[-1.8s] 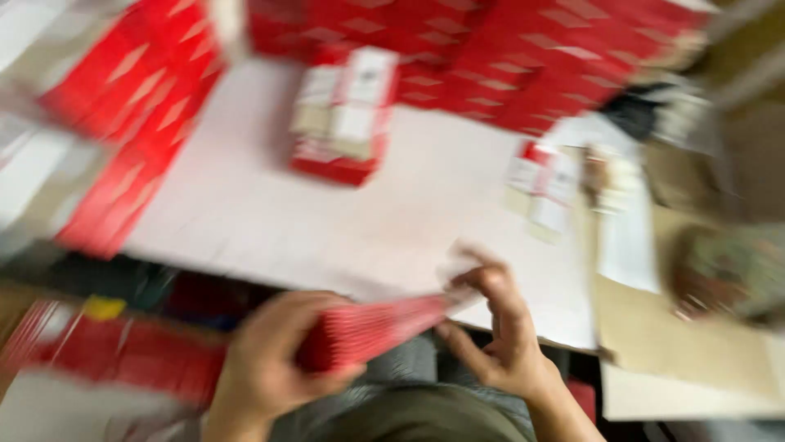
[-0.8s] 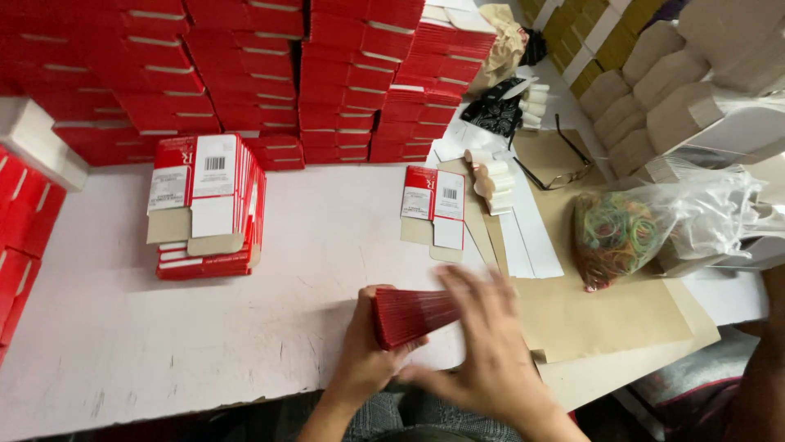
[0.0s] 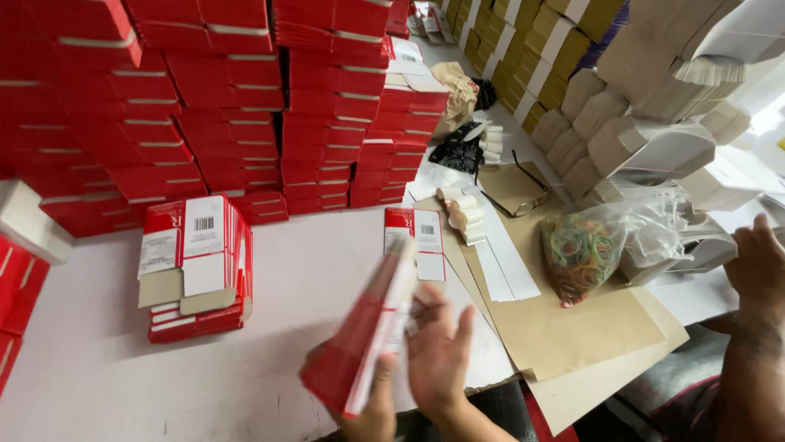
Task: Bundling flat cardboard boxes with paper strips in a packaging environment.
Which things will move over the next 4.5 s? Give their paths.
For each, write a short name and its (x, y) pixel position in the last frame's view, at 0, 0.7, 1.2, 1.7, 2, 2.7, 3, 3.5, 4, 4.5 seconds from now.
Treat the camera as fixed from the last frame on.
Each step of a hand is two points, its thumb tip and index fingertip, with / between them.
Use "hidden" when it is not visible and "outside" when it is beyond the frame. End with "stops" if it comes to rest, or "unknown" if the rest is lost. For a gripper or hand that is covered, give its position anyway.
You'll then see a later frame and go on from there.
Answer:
fanned bunch of flat red boxes: (365, 331) (408, 346) (393, 356) (414, 363) (411, 358) (414, 356) (413, 357) (412, 356) (411, 356) (429, 309)
left hand: (395, 355)/(352, 343) (411, 379)/(380, 331) (403, 395)/(366, 307) (400, 391)/(375, 312) (401, 390)/(373, 310) (402, 392)/(371, 308) (404, 388)/(372, 308) (405, 392)/(370, 307) (403, 389)/(366, 303) (392, 406)/(368, 380)
right hand: (381, 397)/(402, 349) (555, 295)/(502, 275) (466, 334)/(458, 344) (403, 336)/(418, 332) (404, 319)/(392, 311) (407, 316)/(382, 307) (394, 342)/(379, 315) (392, 348)/(373, 316) (392, 351)/(375, 320) (444, 307)/(413, 247)

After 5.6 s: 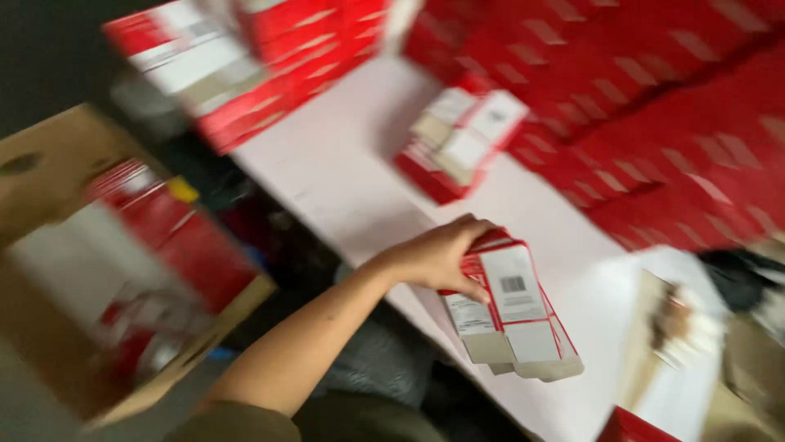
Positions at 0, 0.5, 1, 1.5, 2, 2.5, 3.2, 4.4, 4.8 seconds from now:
fanned bunch of flat red boxes: (638, 428) (573, 346) (512, 384) (526, 346) (544, 372) (429, 127) (430, 164) hidden hidden
thick stack of flat red and white boxes: (462, 138) (462, 138) (462, 138) (462, 138) (462, 138) (462, 138) (462, 138) (425, 292) (525, 336)
single flat red and white box: (515, 304) (97, 269) hidden hidden hidden hidden hidden hidden hidden
left hand: (472, 305)/(492, 236) (91, 294)/(57, 288) unknown
right hand: (757, 387)/(746, 345) (652, 299)/(633, 282) (554, 409)/(559, 351) (522, 361)/(537, 305) (492, 371)/(486, 364) (506, 361)/(514, 350) (506, 324)/(518, 293) (483, 335)/(511, 251) (541, 405)/(623, 342)

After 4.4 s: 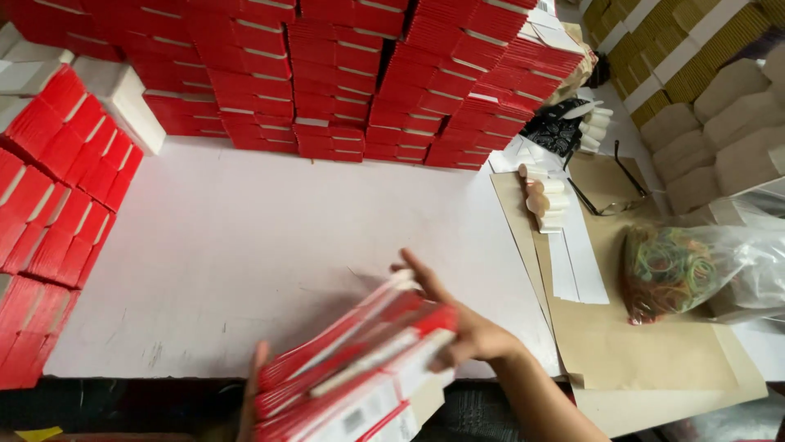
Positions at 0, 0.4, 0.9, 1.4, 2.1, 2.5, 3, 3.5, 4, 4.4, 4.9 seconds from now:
thick stack of flat red and white boxes: (356, 366) (455, 326) (464, 330) (475, 319) (476, 314) (474, 314) (464, 306) (525, 344) (484, 320) (461, 314) (468, 329)
right hand: (427, 363)/(403, 261) (508, 366)/(528, 265) (574, 319)/(510, 279) (609, 333)/(545, 263) (402, 387)/(447, 261) (386, 376)/(414, 266) (552, 379)/(583, 273) (539, 368)/(493, 312) (667, 335)/(593, 262) (553, 319)/(530, 286) (435, 273)/(435, 273)

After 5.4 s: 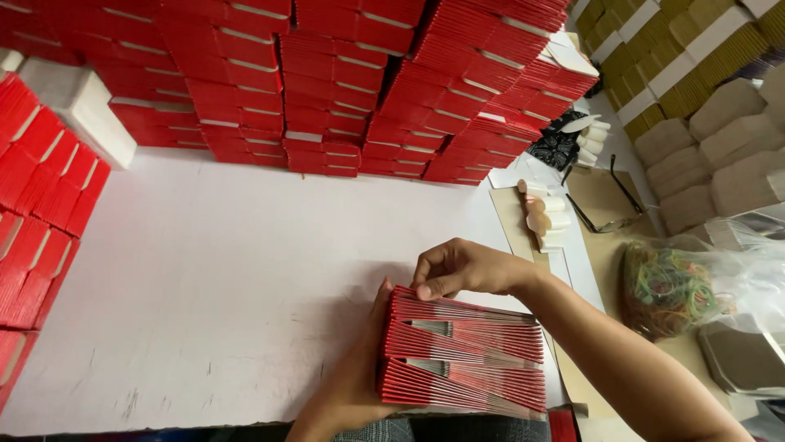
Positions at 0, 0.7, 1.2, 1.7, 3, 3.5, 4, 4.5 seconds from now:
thick stack of flat red and white boxes: (461, 352) (462, 346) (464, 362) (449, 316) (432, 323) (445, 345) (430, 347) (465, 320)
left hand: (437, 403)/(380, 279) (438, 396)/(382, 276) (432, 405)/(400, 297) (426, 356)/(381, 286) (409, 381)/(357, 300) (406, 396)/(385, 307) (413, 402)/(373, 290) (469, 394)/(412, 295)
right hand: (420, 296)/(419, 295) (422, 301)/(409, 289) (436, 280)/(411, 249) (524, 368)/(535, 326) (495, 390)/(511, 286) (501, 416)/(534, 289) (455, 414)/(451, 285) (457, 375)/(468, 308)

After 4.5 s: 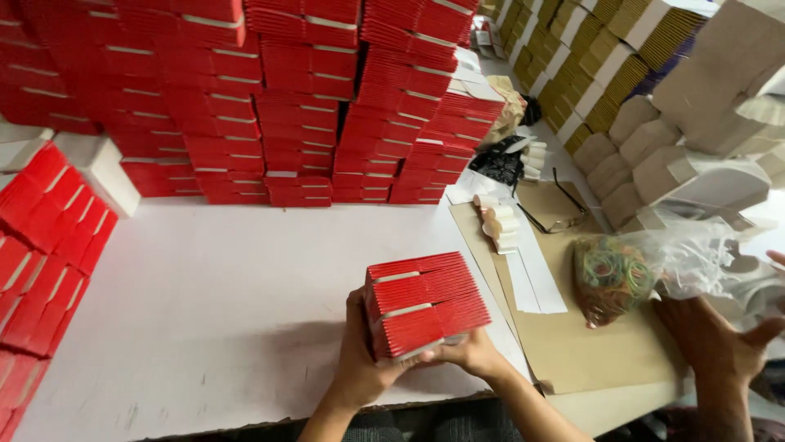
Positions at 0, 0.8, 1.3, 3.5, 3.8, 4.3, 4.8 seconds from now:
thick stack of flat red and white boxes: (424, 304) (422, 293) (381, 322) (169, 429) (216, 413) (324, 350) (383, 340)
long white paper strip: hidden hidden hidden (367, 314) (366, 313) (362, 289) (362, 289)
left hand: (426, 357)/(373, 284) (423, 347)/(377, 287) (389, 368)/(382, 288) outside/(167, 428) outside/(210, 413) (341, 409)/(337, 370) (376, 396)/(328, 306)
right hand: (427, 357)/(434, 302) (360, 383)/(369, 260) (426, 328)/(427, 278) (354, 308)/(346, 274) (352, 306)/(348, 271) (360, 411)/(357, 311) (427, 372)/(396, 295)

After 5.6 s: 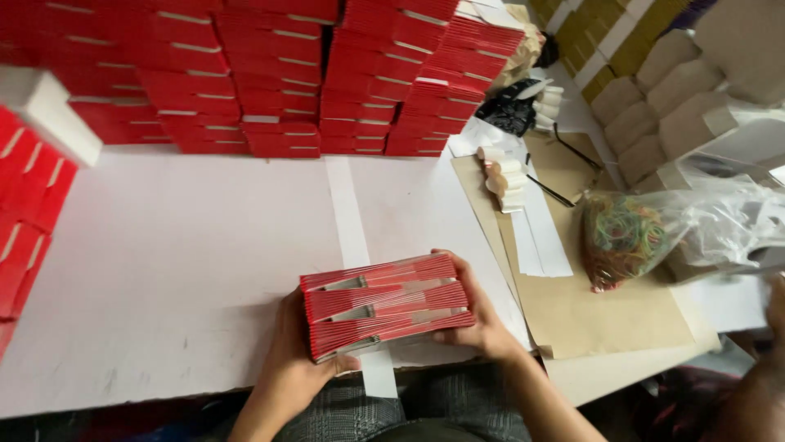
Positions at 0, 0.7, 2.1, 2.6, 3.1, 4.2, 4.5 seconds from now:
thick stack of flat red and white boxes: (386, 304) (374, 265) (369, 263) (366, 266) (368, 265) (375, 269) (374, 268)
long white paper strip: (352, 246) (352, 246) (369, 347) (366, 260) (363, 267) (372, 269) (374, 266)
left hand: (364, 366)/(338, 301) (336, 281)/(309, 253) (352, 241)/(344, 214) (346, 242)/(355, 226) (370, 243)/(353, 232) (372, 233)/(363, 229) (371, 232)/(361, 235)
right hand: (440, 340)/(439, 251) (417, 234)/(416, 243) (396, 373)/(375, 375) (382, 277)/(394, 273) (406, 305)/(367, 275) (400, 341)/(357, 300) (410, 320)/(367, 286)

